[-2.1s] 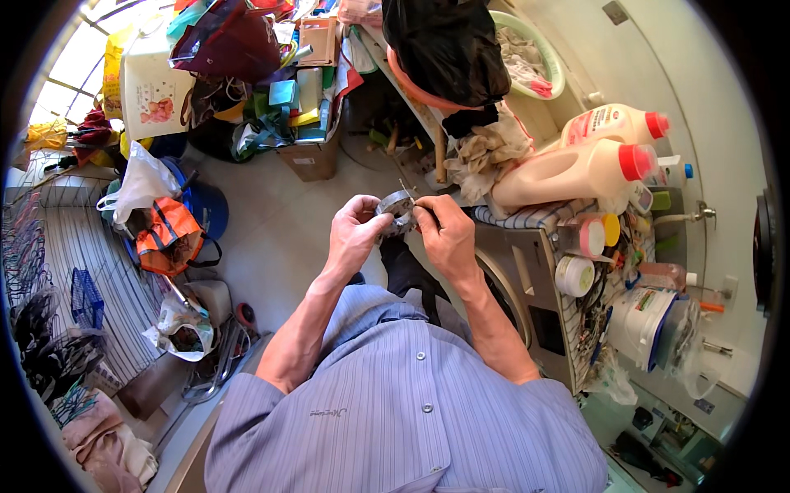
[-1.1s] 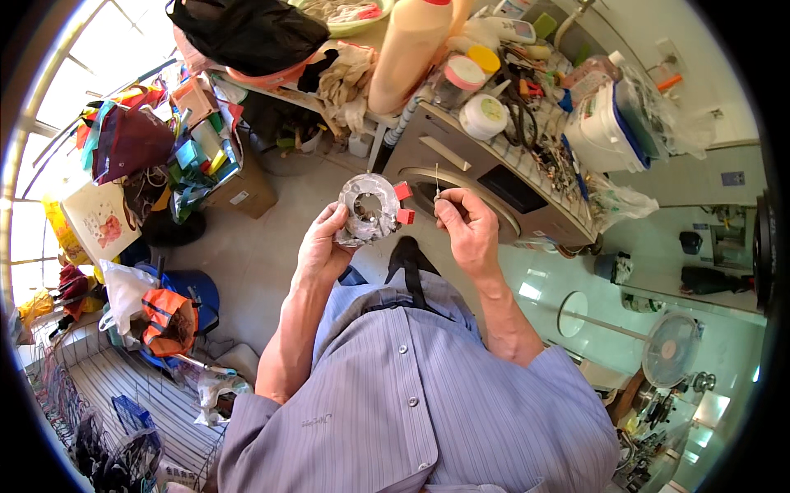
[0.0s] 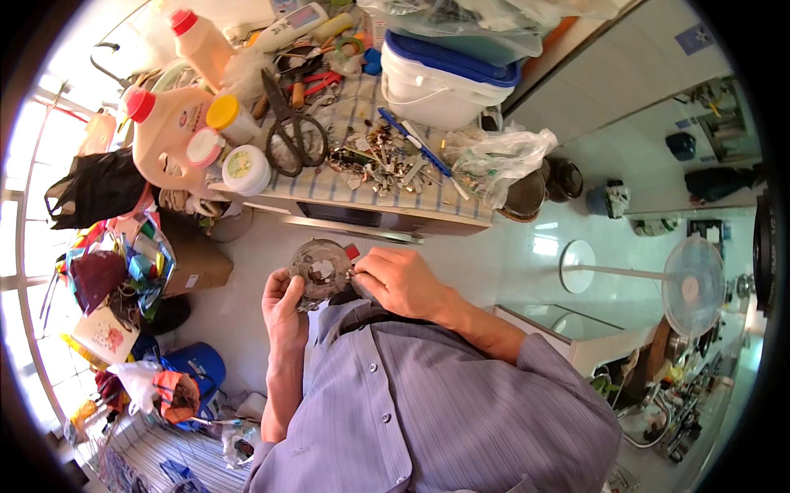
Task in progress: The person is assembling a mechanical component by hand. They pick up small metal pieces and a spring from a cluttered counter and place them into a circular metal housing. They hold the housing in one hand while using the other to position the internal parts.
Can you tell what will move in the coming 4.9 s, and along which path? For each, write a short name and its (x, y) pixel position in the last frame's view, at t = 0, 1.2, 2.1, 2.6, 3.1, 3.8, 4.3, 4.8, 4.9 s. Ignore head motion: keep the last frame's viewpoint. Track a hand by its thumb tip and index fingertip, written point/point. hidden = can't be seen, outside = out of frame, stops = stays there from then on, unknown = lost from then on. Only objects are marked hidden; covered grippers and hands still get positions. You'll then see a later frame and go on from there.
round metal housing with red tabs: (322, 271) (318, 254) (351, 254) (340, 251) stops
blue pen-shaped tool: (413, 142) (413, 142) (413, 142) (413, 142) (413, 142) (339, 124) (333, 133) stops
left hand: (299, 279)/(296, 271) (295, 252)/(308, 232) (327, 249)/(336, 236) (316, 246)/(326, 237) (314, 243)/(324, 234) stops
right hand: (360, 281)/(364, 274) (466, 240)/(465, 233) (468, 223)/(473, 215) (426, 196)/(428, 188) (389, 182)/(394, 160) (350, 155)/(359, 147) (405, 175)/(410, 153) (391, 173)/(388, 153) (417, 171)/(417, 152)

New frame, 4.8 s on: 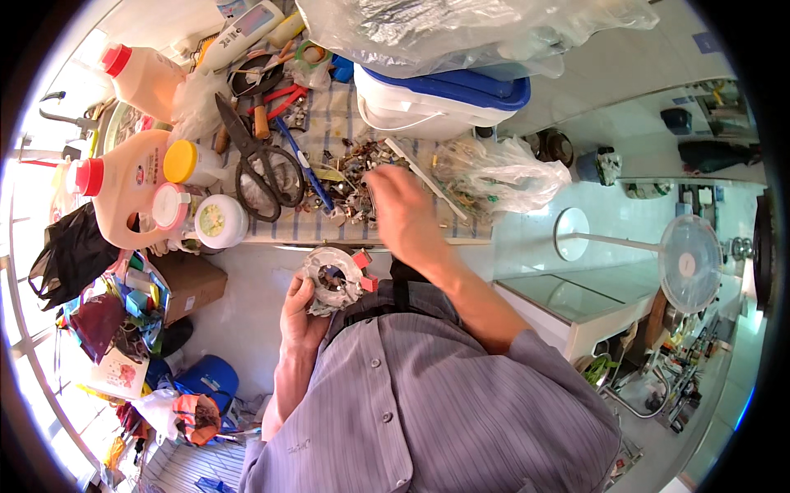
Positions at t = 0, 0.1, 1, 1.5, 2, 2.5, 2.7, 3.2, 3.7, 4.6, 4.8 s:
round metal housing with red tabs: (332, 279) (334, 278) (332, 277) (331, 277) (334, 277) (335, 277) (336, 275) (343, 269) (354, 259) (366, 254) (367, 252)
long metal screw: hidden hidden hidden hidden (397, 198) (395, 194) (395, 194) (398, 193) (396, 195) (390, 224) (388, 221)
right hand: (377, 198)/(371, 177) (405, 191)/(403, 171) (412, 172)/(414, 160) (405, 200)/(394, 188) (410, 194)/(408, 185) (406, 193)/(405, 180) (405, 192)/(407, 183) (409, 184)/(407, 178) (410, 190)/(410, 190) (395, 227)/(393, 220) (392, 221)/(386, 213)

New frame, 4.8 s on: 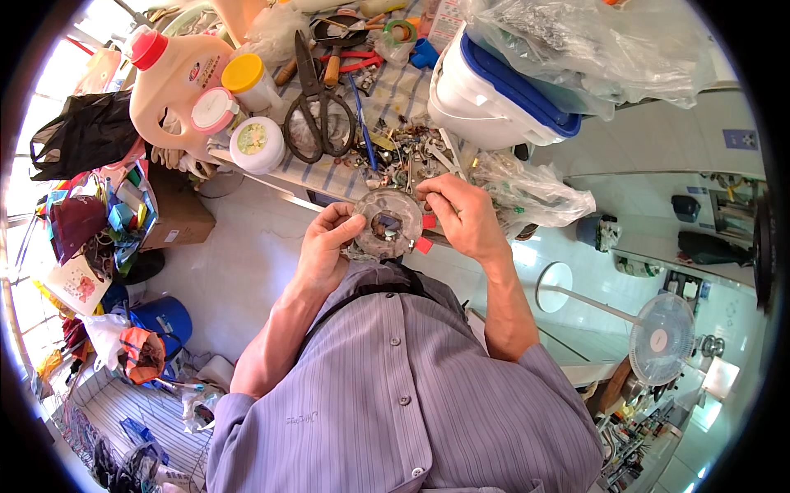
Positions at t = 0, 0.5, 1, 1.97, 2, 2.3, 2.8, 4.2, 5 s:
round metal housing with red tabs: (389, 224) (336, 202) (312, 222) (342, 236) (342, 236) (335, 237) (359, 239) (349, 244) (356, 240)
long metal screw: (421, 200) (434, 179) stops
left hand: (361, 218)/(358, 212) (304, 199)/(309, 191) (281, 223)/(290, 208) (315, 229)/(322, 221) (315, 230)/(322, 221) (306, 231)/(319, 218) (333, 228)/(339, 223) (322, 235)/(329, 228) (329, 232)/(335, 228)
right hand: (428, 199)/(424, 190) (453, 192)/(450, 183) (432, 211)/(432, 202) (434, 217)/(438, 207) (428, 217)/(432, 206) (419, 206)/(423, 208) (474, 234)/(481, 230) (439, 188)/(443, 179) (446, 183)/(445, 183)

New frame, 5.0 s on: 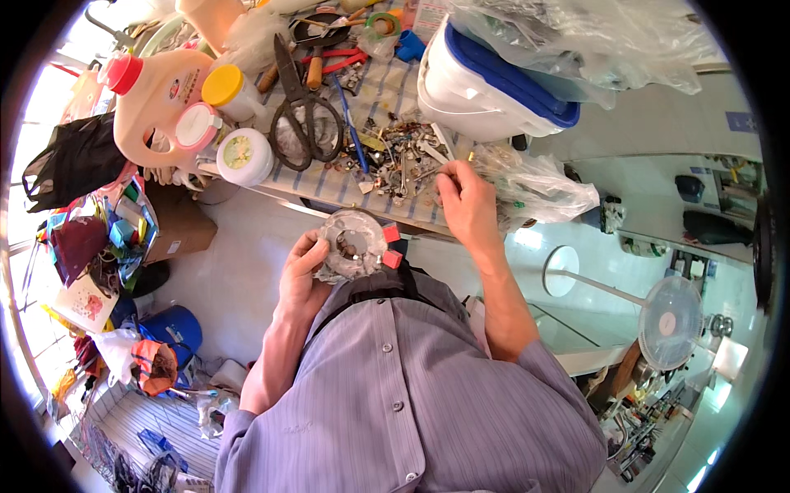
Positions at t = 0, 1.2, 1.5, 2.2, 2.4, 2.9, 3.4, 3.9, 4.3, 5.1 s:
round metal housing with red tabs: (353, 244) (377, 244) (375, 245) (351, 250) (350, 249) (347, 248) (345, 246) (340, 247) (330, 252) (329, 234)
long metal screw: (428, 175) (399, 204) (432, 195) hidden hidden hidden hidden hidden hidden hidden
flat yellow-green piece: (372, 142) (372, 142) (372, 142) (372, 142) (372, 142) (372, 142) (372, 142) (376, 123) (383, 117) (381, 120)
left hand: (324, 239)/(330, 233) (347, 238)/(350, 233) (346, 241)/(347, 236) (323, 245)/(329, 238) (323, 245)/(329, 238) (319, 243)/(325, 234) (316, 240)/(322, 234) (311, 246)/(314, 240) (301, 253)/(303, 246) (298, 235)/(304, 228)
right hand: (441, 180)/(440, 179) (412, 219)/(407, 207) (440, 198)/(442, 193) (440, 166)/(440, 152) (432, 170)/(433, 160) (439, 176)/(428, 159) (401, 170)/(416, 144) (383, 147)/(391, 121) (398, 127)/(399, 123) (383, 130)/(390, 115)

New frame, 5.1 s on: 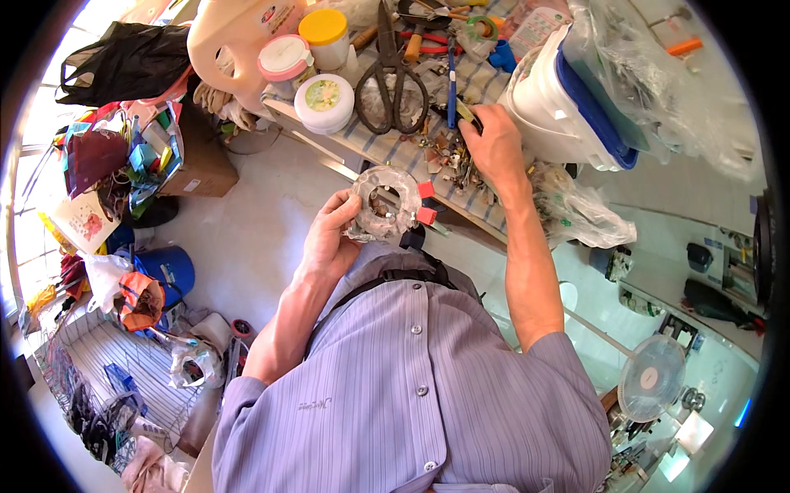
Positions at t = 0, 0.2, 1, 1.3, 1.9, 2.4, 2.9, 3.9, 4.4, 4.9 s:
black rectangular bar: (470, 122) (473, 112) (444, 110) (472, 126) (487, 149) (473, 152) (485, 156) (464, 149) (474, 158) (476, 161)
flat yellow-green piece: (465, 111) (458, 99) hidden hidden (485, 123) stops
right hand: (462, 121)/(471, 109) (454, 109)/(461, 106) (444, 114)/(453, 92) (467, 128)/(471, 120) (490, 150)/(488, 132) (492, 148)/(488, 135) (475, 152)/(482, 140) (477, 142)/(473, 140) (479, 163)/(479, 140) (476, 169)/(476, 153)

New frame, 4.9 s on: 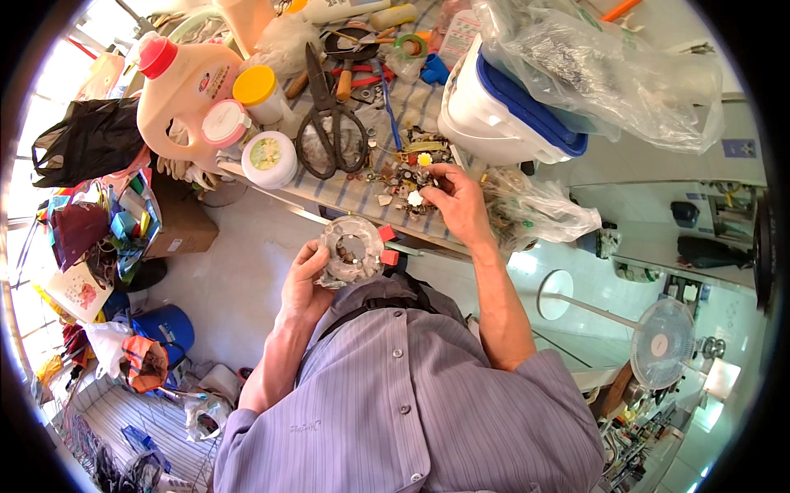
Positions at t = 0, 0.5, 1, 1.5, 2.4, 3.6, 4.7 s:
black rectangular bar: (426, 182) (409, 190) (418, 195) (398, 192) (399, 191) (441, 163) hidden
right hand: (427, 191)/(425, 175) (431, 178)/(424, 165) (430, 170)/(422, 165) (404, 163)/(410, 147) (401, 203)/(400, 181) (443, 172)/(441, 137) (443, 185)/(440, 144)

